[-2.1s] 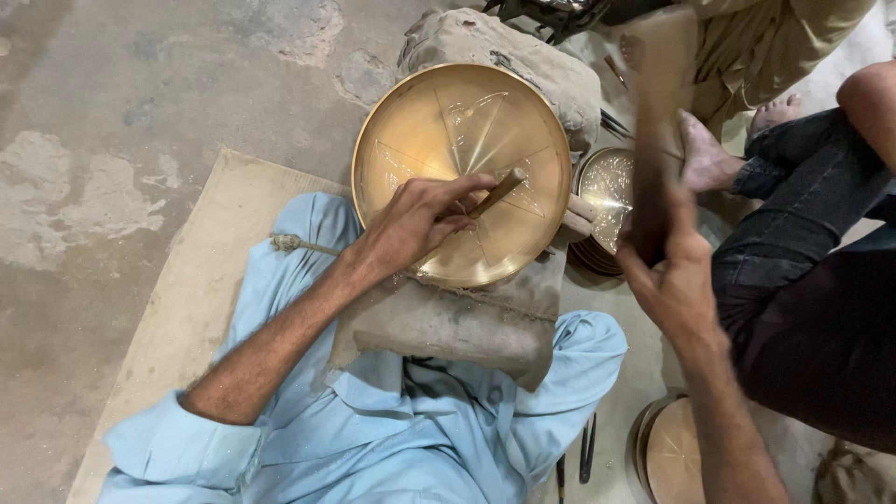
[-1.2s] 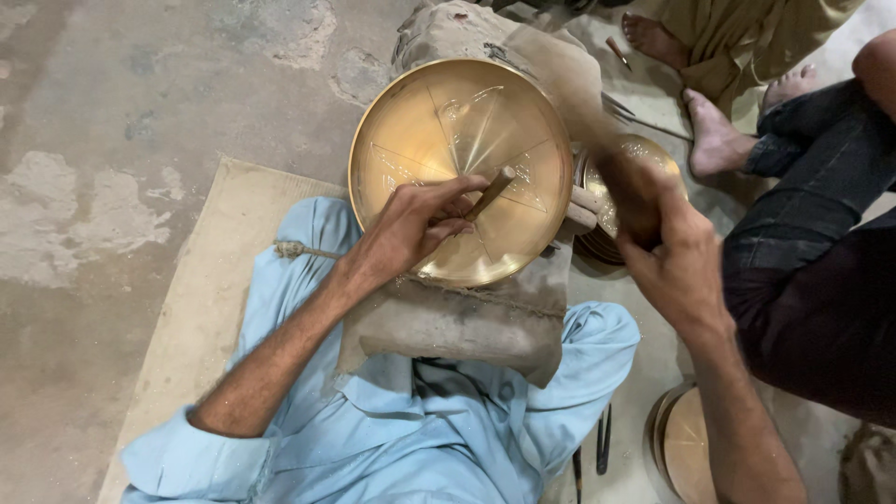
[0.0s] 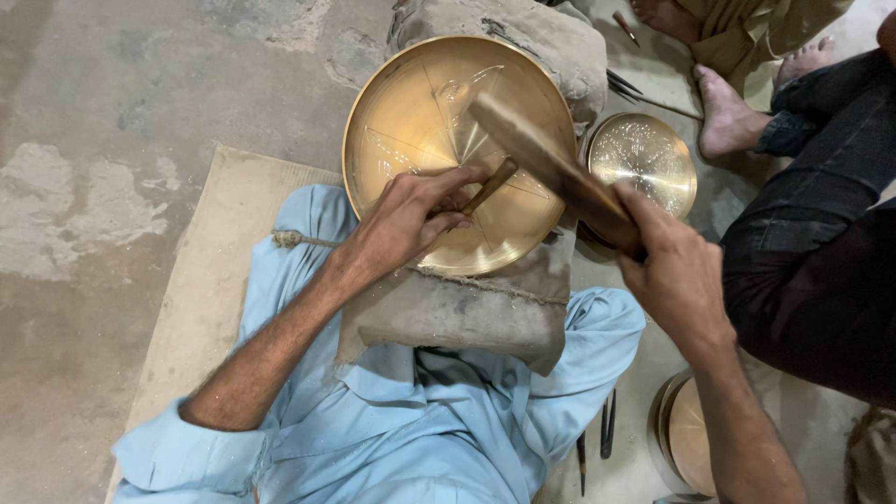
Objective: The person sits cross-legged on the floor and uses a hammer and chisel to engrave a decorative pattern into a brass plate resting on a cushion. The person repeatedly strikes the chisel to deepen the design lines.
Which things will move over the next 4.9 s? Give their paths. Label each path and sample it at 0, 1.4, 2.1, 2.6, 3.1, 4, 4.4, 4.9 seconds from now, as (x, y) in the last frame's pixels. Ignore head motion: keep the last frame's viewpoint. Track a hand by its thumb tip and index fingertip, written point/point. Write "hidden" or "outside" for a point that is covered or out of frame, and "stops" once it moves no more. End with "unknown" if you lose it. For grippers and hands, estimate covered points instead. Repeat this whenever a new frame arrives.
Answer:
wooden striking stick: (570, 181) (595, 206) (571, 230) (633, 179) (623, 127) (602, 52) (592, 118) (577, 62)
engraving chisel: (486, 189) (485, 205) (486, 215) (473, 158) (476, 162) (468, 155) (465, 159) (454, 160)
left hand: (467, 223)/(488, 168) (463, 234)/(489, 188) (449, 234)/(489, 196) (472, 197)/(469, 142) (472, 198)/(476, 147) (469, 193)/(460, 142) (468, 195)/(459, 146) (466, 193)/(451, 150)
right hand: (621, 256)/(622, 188) (608, 268)/(628, 220) (600, 296)/(608, 251) (640, 247)/(669, 185) (668, 194)/(675, 113) (636, 136)/(645, 36) (645, 135)/(605, 81) (656, 132)/(629, 21)

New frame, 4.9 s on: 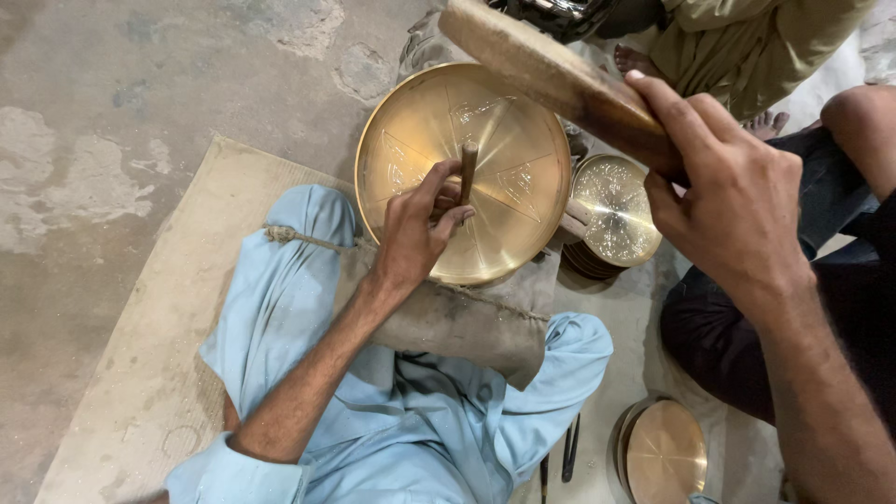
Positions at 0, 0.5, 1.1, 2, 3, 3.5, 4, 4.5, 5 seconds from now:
wooden striking stick: (595, 102) (606, 145) (588, 101) (579, 98) (598, 139) (599, 152) (603, 166) (644, 143) (644, 210)
engraving chisel: (466, 176) (467, 177) (457, 177) (449, 181) (446, 188) (443, 192) (439, 199) (440, 173) (512, 205)
left hand: (473, 208)/(464, 167) (475, 208)/(466, 167) (469, 207)/(457, 168) (464, 210)/(447, 169) (462, 211)/(444, 175) (465, 214)/(438, 190) (463, 218)/(432, 190) (456, 199)/(429, 144) (491, 232)/(519, 184)
right hand: (656, 171)/(646, 74) (654, 167)/(612, 102) (641, 159)/(629, 76) (633, 164)/(612, 71) (638, 152)/(595, 113) (631, 152)/(576, 116) (631, 164)/(576, 125) (647, 207)/(671, 127) (631, 267)/(676, 217)

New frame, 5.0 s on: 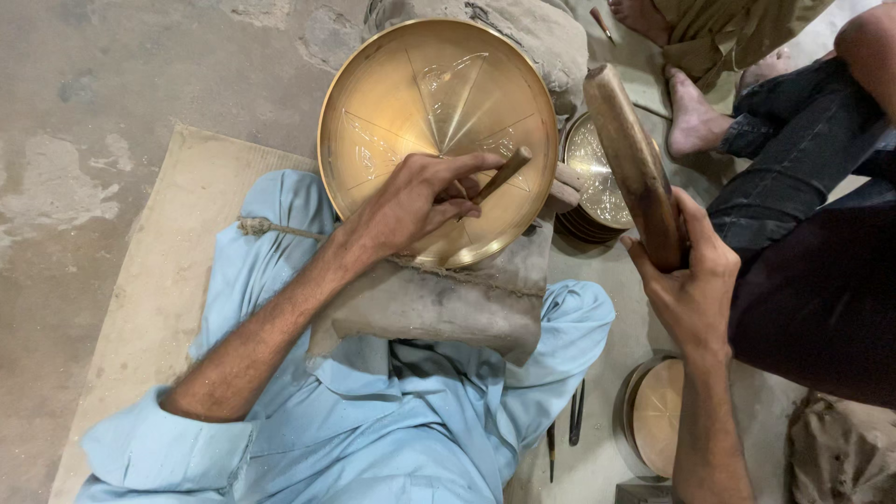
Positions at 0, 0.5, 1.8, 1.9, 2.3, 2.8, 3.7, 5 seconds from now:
wooden striking stick: (637, 178) (609, 197) (621, 234) (676, 224) (602, 249) (590, 267) (637, 294) (599, 261)
engraving chisel: (496, 181) (497, 187) (509, 207) (508, 211) (503, 221) (501, 234) (500, 233) (485, 204)
left hand: (476, 212)/(501, 158) (475, 211)/(506, 165) (473, 222)/(517, 190) (476, 222)/(520, 194) (469, 227)/(514, 203) (471, 225)/(511, 218) (464, 224)/(517, 213) (457, 224)/(489, 192)
right hand: (625, 240)/(672, 185) (650, 251)/(650, 184) (620, 276)/(641, 240) (610, 270)/(642, 245) (600, 288)/(623, 263) (586, 303)/(604, 281) (573, 306)/(607, 296) (568, 304)/(605, 274)

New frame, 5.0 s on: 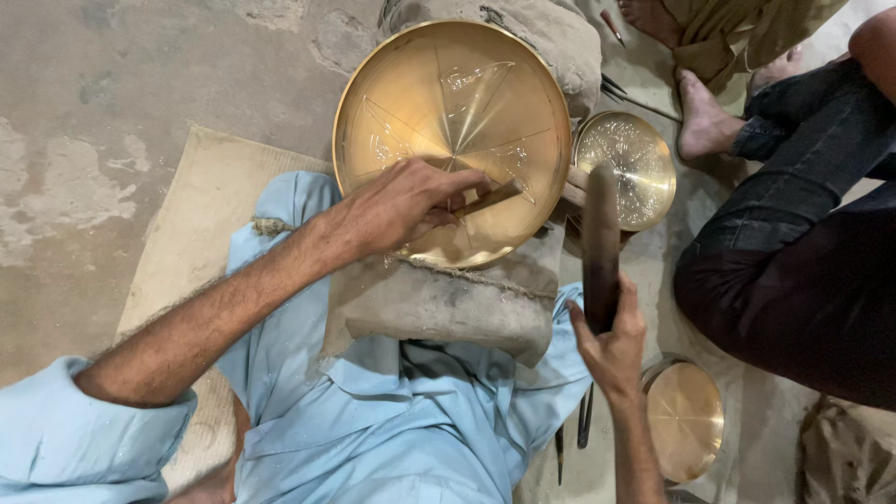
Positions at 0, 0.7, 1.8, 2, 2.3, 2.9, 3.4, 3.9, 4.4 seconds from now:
wooden striking stick: (602, 259) (645, 247) (675, 284) (569, 282) (565, 287) (633, 303) (626, 325) (627, 332) (585, 332)
engraving chisel: (486, 202) (486, 207) (487, 209) (487, 210) (484, 211) (482, 216) (482, 217) (496, 210) (502, 230)
left hand: (458, 222)/(490, 189) (451, 224)/(490, 191) (448, 221)/(488, 190) (446, 219)/(489, 191) (445, 217)/(491, 192) (440, 220)/(482, 201) (443, 235)/(483, 205) (460, 225)/(502, 195) (468, 238)/(510, 219)
right hand: (570, 302)/(608, 272) (591, 289)/(622, 262) (579, 333)/(628, 289) (559, 347)/(589, 304) (544, 352)/(579, 305) (547, 340)/(602, 305) (544, 350)/(592, 318) (541, 380)/(599, 335) (535, 375)/(590, 340)

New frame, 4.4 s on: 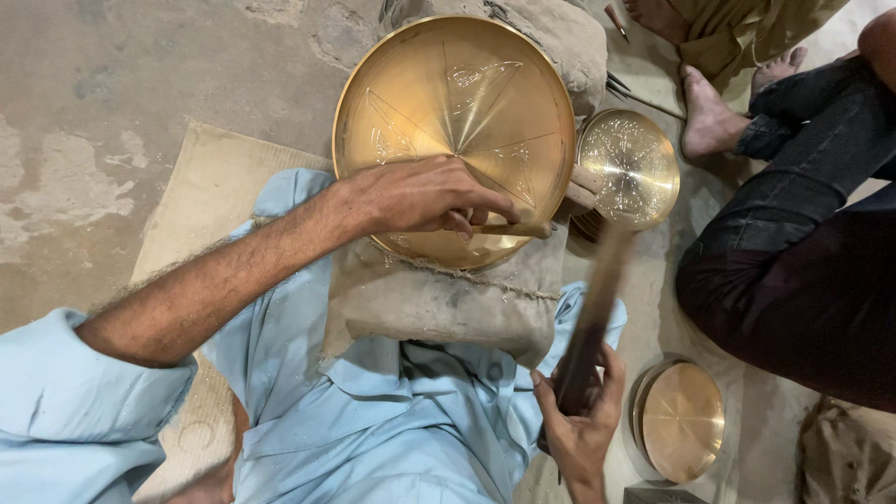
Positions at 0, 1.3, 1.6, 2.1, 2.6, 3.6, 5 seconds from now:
wooden striking stick: (588, 333) (595, 371) (538, 353) (581, 338) (602, 161) (684, 185) (646, 212)
engraving chisel: (507, 230) (500, 242) (495, 241) (452, 148) (338, 160) (512, 180) (497, 172)
large engraved brass plate: (454, 143) (454, 143) (454, 143) (454, 143) (475, 156) (454, 138) (454, 138)
left hand: (473, 237)/(515, 218) (472, 229)/(509, 229) (466, 235)/(502, 230) (434, 179)/(471, 140) (351, 209)/(332, 139) (483, 208)/(520, 162) (475, 204)/(500, 151)
right hand: (537, 375)/(593, 341) (526, 385)/(548, 372) (496, 393)/(522, 364) (526, 375)/(553, 349) (560, 213)/(585, 196) (632, 248)/(664, 212) (641, 252)/(655, 179)

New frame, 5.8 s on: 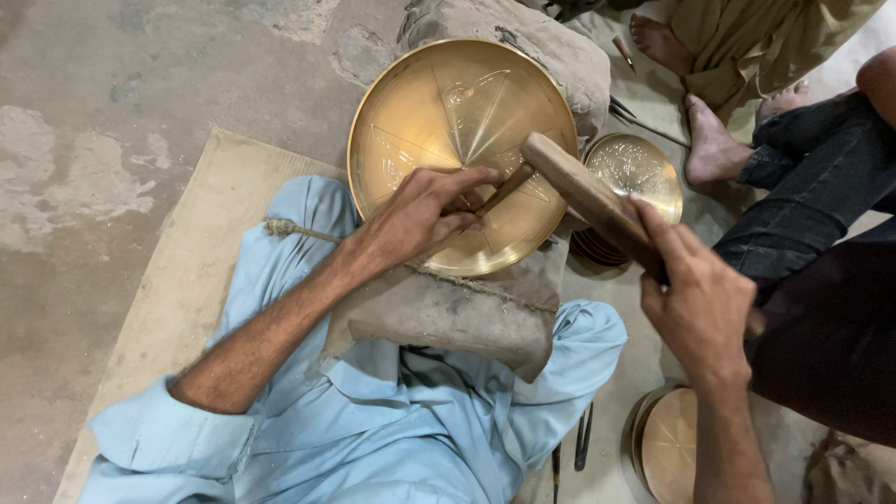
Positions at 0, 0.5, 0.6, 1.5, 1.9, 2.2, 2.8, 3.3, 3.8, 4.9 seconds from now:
wooden striking stick: (627, 227) (625, 229) (647, 208) (615, 269) (647, 254) (659, 249) (627, 230) (624, 223) (628, 228) (609, 271)
engraving chisel: (501, 192) (500, 198) (500, 195) (519, 202) (522, 207) (517, 203) (505, 196) (502, 194) (504, 198) (516, 204)
left hand: (480, 224)/(503, 173) (480, 226)/(503, 175) (478, 231)/(502, 179) (491, 225)/(525, 185) (489, 226)/(529, 189) (486, 224)/(523, 183) (481, 223)/(509, 177) (483, 224)/(505, 175) (481, 225)/(507, 181) (488, 229)/(521, 188)
right hand: (656, 276)/(642, 201) (656, 276)/(642, 206) (650, 256)/(678, 188) (607, 315)/(636, 258) (625, 305)/(663, 252) (635, 300)/(675, 242) (654, 284)/(667, 215) (647, 280)/(660, 204) (650, 284)/(663, 209) (618, 317)/(636, 261)

